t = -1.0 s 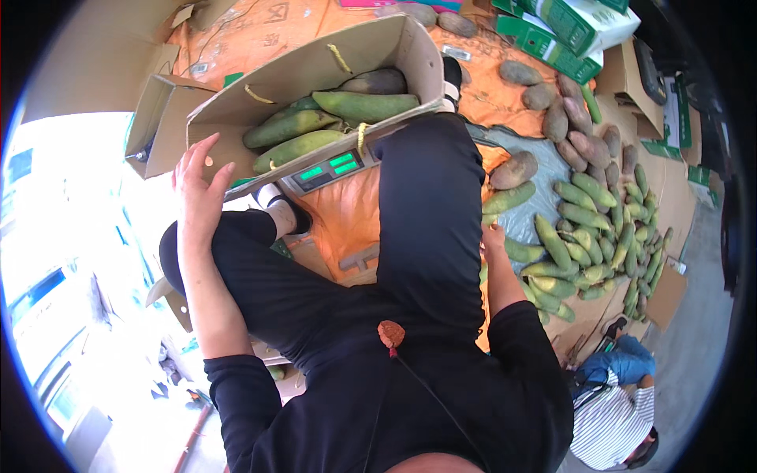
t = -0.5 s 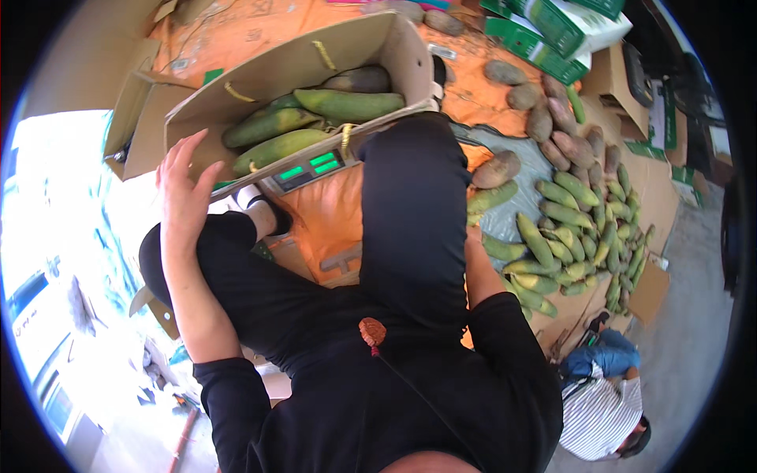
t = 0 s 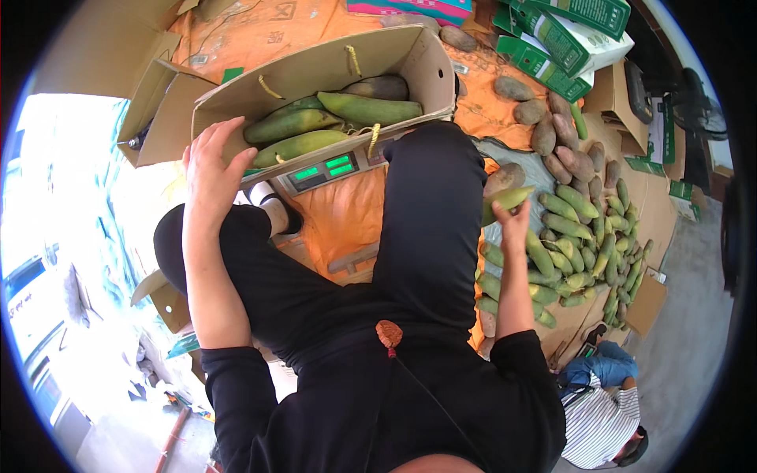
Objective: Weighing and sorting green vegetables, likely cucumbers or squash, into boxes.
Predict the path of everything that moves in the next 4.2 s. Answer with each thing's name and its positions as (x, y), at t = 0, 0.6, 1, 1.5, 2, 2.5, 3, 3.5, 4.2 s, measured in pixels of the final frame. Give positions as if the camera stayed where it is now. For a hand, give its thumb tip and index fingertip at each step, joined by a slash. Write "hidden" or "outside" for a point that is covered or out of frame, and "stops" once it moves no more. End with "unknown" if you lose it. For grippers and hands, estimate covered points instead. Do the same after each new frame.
long green radish: (506, 202) (511, 28) (308, 43) (308, 116) stops
left hand: (247, 152)/(239, 120) (251, 148)/(242, 118) (234, 137)/(217, 111) (228, 135)/(210, 109) (234, 133)/(216, 108) (238, 136)/(221, 108) (240, 135)/(224, 109) (243, 136)/(227, 110) (245, 131)/(230, 102)
right hand: (495, 203)/(514, 191) (522, 33)/outside (289, 76)/(287, 7) (386, 35)/(390, 16) (427, 34)/(434, 21) (435, 46)/(444, 29) (436, 67)/(443, 52) (430, 66)/(440, 54) (431, 66)/(439, 59)

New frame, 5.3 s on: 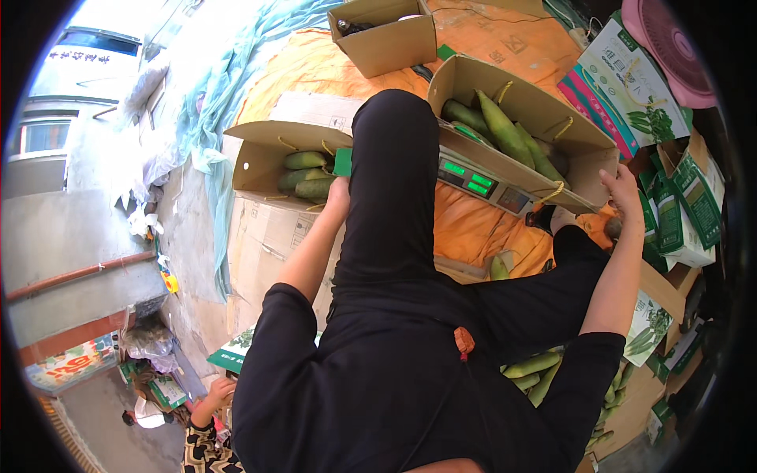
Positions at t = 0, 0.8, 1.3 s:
green and white cardboard box with rope handles: (287, 166) (292, 197) (290, 266)
left hand: (353, 176)/(360, 179) (327, 259)/(328, 246) (285, 340)/(292, 334)

